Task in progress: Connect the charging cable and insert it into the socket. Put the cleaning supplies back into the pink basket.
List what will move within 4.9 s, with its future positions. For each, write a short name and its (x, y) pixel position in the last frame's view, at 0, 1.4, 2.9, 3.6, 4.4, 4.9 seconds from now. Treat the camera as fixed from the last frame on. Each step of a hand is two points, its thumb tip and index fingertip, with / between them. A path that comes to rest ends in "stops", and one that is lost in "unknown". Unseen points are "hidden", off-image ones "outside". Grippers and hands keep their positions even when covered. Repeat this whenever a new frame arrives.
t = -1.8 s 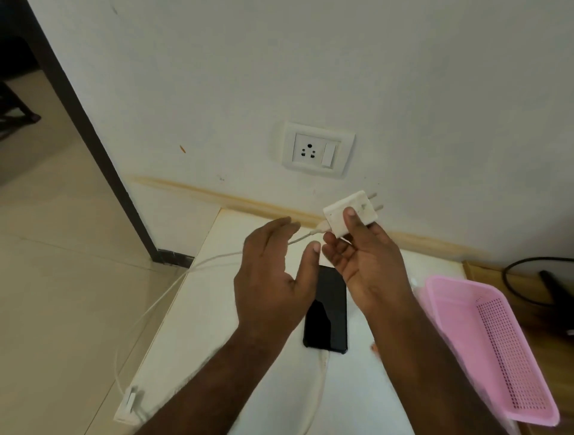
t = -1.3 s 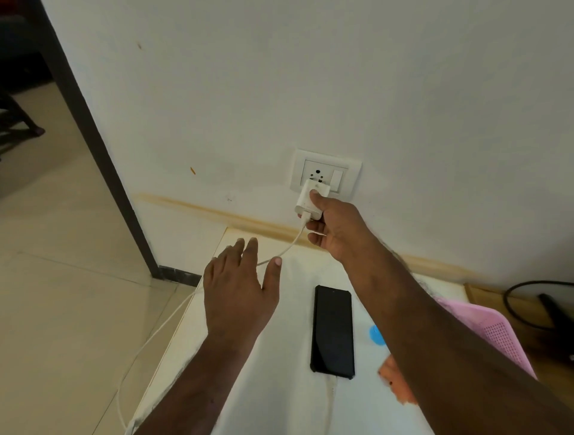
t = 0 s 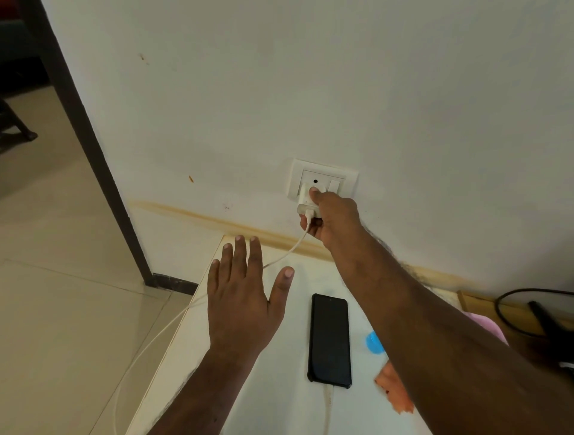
spray bottle of blue liquid: (376, 342) (376, 342) (395, 333) (397, 336) (412, 346) (400, 344)
small clear bottle cap: hidden hidden hidden (425, 289) (456, 305) (438, 316)
left hand: (285, 269)/(253, 237) (356, 334)/(337, 279) (413, 351)/(381, 309) (420, 349)/(384, 323) (437, 365)/(395, 315) (420, 355)/(388, 313)
right hand: (307, 192)/(312, 200) (327, 195)/(343, 219) (402, 308)/(396, 289) (416, 293)/(425, 283) (456, 312)/(456, 289) (436, 324)/(436, 300)

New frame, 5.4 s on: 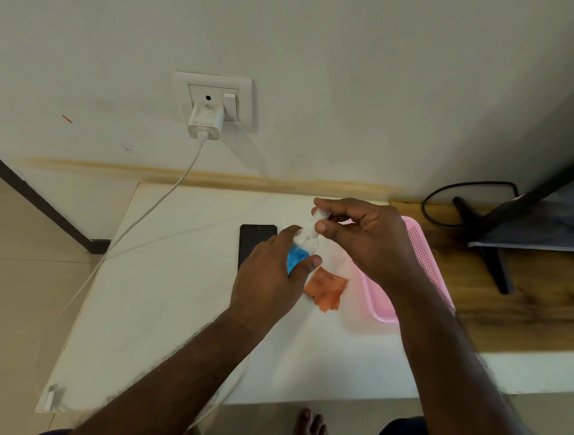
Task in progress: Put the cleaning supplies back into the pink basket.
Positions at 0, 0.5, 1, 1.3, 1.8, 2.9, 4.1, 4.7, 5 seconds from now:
spray bottle of blue liquid: (302, 250) (299, 248) (295, 244) (297, 246) (298, 250) (302, 238) (372, 229) (373, 224) (373, 224)
small clear bottle cap: (320, 216) (320, 211) (319, 206) (321, 208) hidden (319, 200) (390, 204) stops
orange cleaning cloth: (326, 289) (326, 289) (326, 289) (326, 289) (326, 289) (326, 289) (326, 289) (326, 289) (315, 293)
left hand: (317, 255)/(295, 229) (316, 252)/(292, 223) (311, 249)/(287, 225) (314, 251)/(290, 226) (322, 252)/(306, 231) (318, 252)/(301, 220) (330, 304)/(319, 254) (319, 295)/(304, 241) (308, 288)/(295, 236)
right hand: (320, 223)/(317, 200) (310, 215)/(317, 202) (309, 212)/(314, 193) (304, 212)/(319, 205) (297, 219)/(316, 204) (298, 241)/(306, 217) (367, 223)/(383, 211) (321, 264)/(323, 243) (307, 285)/(317, 266)

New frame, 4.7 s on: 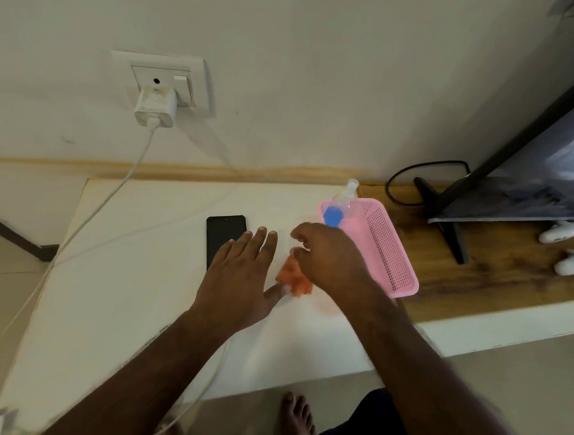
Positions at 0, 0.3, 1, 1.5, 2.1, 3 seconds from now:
orange cleaning cloth: (294, 277) (287, 280) (374, 244) (353, 225) (347, 228) (351, 218)
pink plastic basket: (370, 248) (370, 248) (370, 248) (370, 248) (370, 248) (369, 231)
left hand: (290, 281)/(272, 228) (279, 275)/(263, 225) (284, 276)/(267, 225) (286, 276)/(270, 225) (287, 276)/(269, 226) (287, 282)/(273, 233)
right hand: (291, 250)/(292, 230) (280, 272)/(289, 252) (358, 246)/(375, 239) (360, 210)/(370, 202) (345, 228)/(350, 228) (377, 273)/(382, 272)

